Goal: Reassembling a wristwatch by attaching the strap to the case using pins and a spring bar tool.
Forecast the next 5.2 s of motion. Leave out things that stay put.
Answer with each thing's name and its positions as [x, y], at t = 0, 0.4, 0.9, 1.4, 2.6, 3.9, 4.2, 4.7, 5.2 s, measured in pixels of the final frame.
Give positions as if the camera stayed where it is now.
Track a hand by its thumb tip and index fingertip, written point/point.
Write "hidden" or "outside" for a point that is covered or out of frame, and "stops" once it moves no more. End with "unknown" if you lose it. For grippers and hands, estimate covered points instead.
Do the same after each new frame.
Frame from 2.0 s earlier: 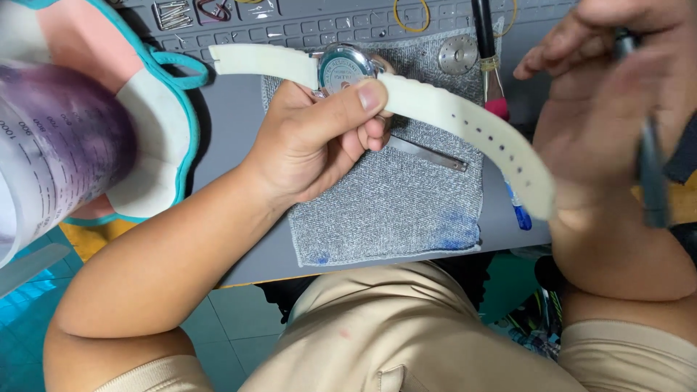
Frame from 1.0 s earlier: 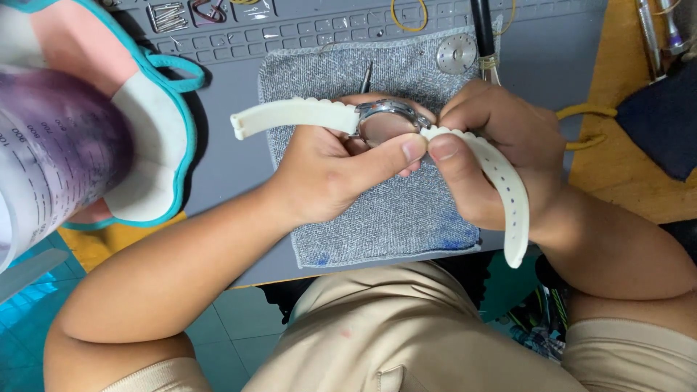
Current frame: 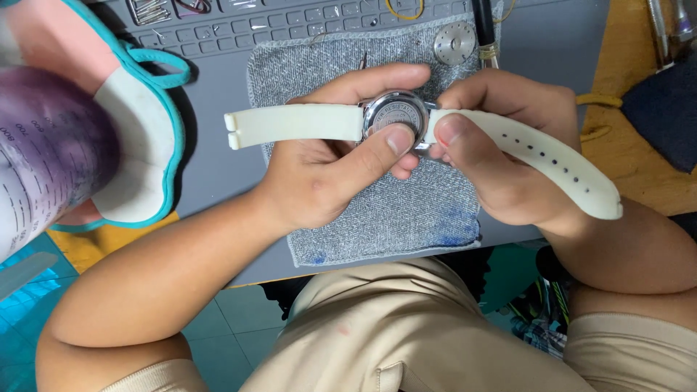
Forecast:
wristwatch with white strap: [394, 120] [396, 124] [397, 127] [391, 117] [278, 73] [308, 81] [303, 82] [303, 249] [395, 182]
metal tweezers: [421, 152] [421, 152] [421, 152] [421, 152] [524, 118] hidden hidden hidden [687, 132]
white strap keeper loop: hidden hidden hidden hidden hidden hidden hidden [458, 76] [469, 101]
left hand: [403, 136]/[418, 76] [406, 139]/[420, 86] [407, 141]/[420, 89] [401, 128]/[412, 77] [182, 64]/[281, 19] [206, 50]/[320, 27] [203, 54]/[314, 21] [324, 249]/[363, 200] [446, 269]/[430, 160]
right hand: [443, 121]/[438, 128] [442, 128]/[443, 124] [444, 127]/[446, 126] [440, 115]/[439, 119] [525, 128]/[532, 97] outside outside [442, 83]/[453, 45] [448, 115]/[462, 77]

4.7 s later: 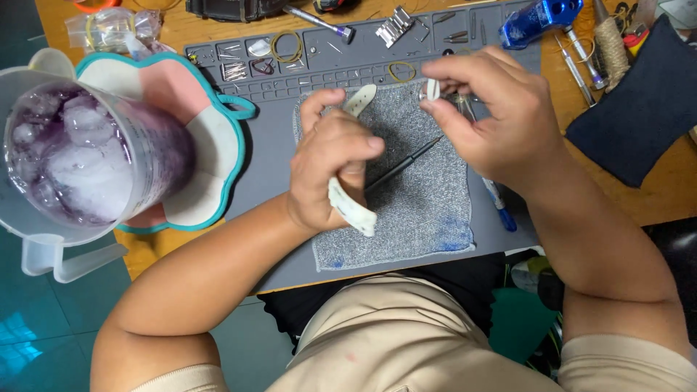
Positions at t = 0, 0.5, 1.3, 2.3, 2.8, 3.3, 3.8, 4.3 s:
wristwatch with white strap: [346, 163] [400, 153] [388, 164] stops
dark navy cloth: [637, 103] [637, 103] [664, 89] [394, 77] [418, 92] [448, 120] [427, 98] [441, 104]
white strap keeper loop: [432, 89] [442, 106] [422, 143] hidden hidden [462, 125] hidden hidden
left hand: [359, 164]/[379, 145] [436, 216]/[420, 146] [423, 153]/[426, 145] [402, 147]/[423, 139] [408, 145]/[416, 128] [413, 151]/[427, 132] [412, 148]/[426, 129] [414, 164]/[427, 150]
right hand: [423, 96]/[427, 70] [430, 117]/[435, 91] [595, 127]/[615, 121] [435, 119]/[420, 108] [439, 130]/[431, 124] [472, 102]/[467, 128] [434, 142]/[452, 123] [444, 128]/[459, 112]

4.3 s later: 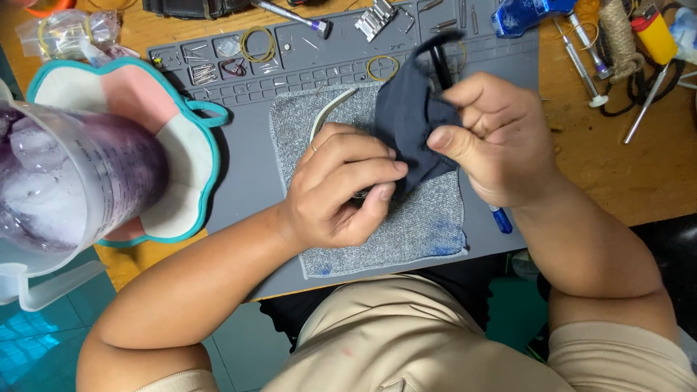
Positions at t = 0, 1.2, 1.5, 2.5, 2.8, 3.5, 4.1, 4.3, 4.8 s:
wristwatch with white strap: [357, 194] [357, 194] [357, 194] [353, 163] [360, 169] [355, 160] [373, 171] [369, 167] [370, 165]
dark navy cloth: [414, 118] [572, 88] [603, 82] [595, 87] stops
white strap keeper loop: hidden [394, 148] [406, 151] [435, 113] [431, 129] [407, 160] [407, 164] [406, 164] hidden
left hand: [386, 184]/[401, 168] [400, 159]/[391, 130] [409, 163]/[405, 134] [402, 169]/[397, 160] [390, 153]/[366, 174] [400, 173]/[376, 192] [413, 176]/[396, 151] [412, 168]/[401, 149] [409, 175]/[394, 165]

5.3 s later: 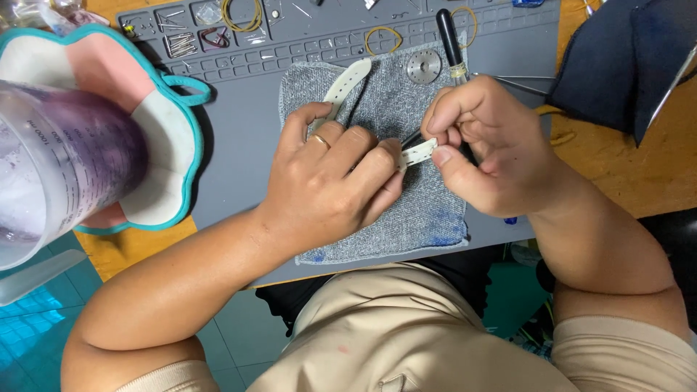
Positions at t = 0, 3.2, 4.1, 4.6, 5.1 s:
wristwatch with white strap: [370, 152] [343, 168] stops
dark navy cloth: [621, 65] [621, 65] [637, 77] [673, 77] [395, 115]
white strap keeper loop: hidden [374, 27] [397, 150] [391, 167] [381, 161]
left hand: [402, 153]/[383, 153] [377, 138]/[366, 92] [403, 174]/[403, 133] [399, 189]/[400, 150] [395, 178]/[392, 143]
right hand: [435, 148]/[437, 131] [385, 53]/[389, 26] [696, 67]/outside outside [409, 146]/[423, 101]

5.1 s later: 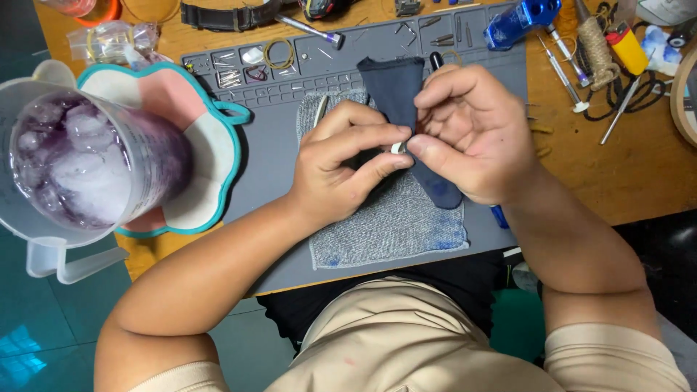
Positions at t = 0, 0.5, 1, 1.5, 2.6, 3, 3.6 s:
dark navy cloth: [405, 114] [418, 144] [413, 116] [419, 139] [439, 134] [437, 131] [429, 134]
white strap keeper loop: [396, 147] [402, 146] [403, 147] [409, 151] [433, 148] [423, 155] hidden
left hand: [407, 160]/[405, 132] [410, 163]/[403, 127] [412, 160]/[407, 133] [413, 164]/[415, 127] [392, 149]/[401, 108] [392, 145]/[400, 115] [389, 145]/[398, 115]
right hand: [416, 138]/[426, 103] [422, 153]/[406, 113] [431, 131]/[438, 96] [417, 147]/[391, 133] [420, 161]/[425, 116] [424, 152]/[439, 148] [428, 140]/[440, 142]

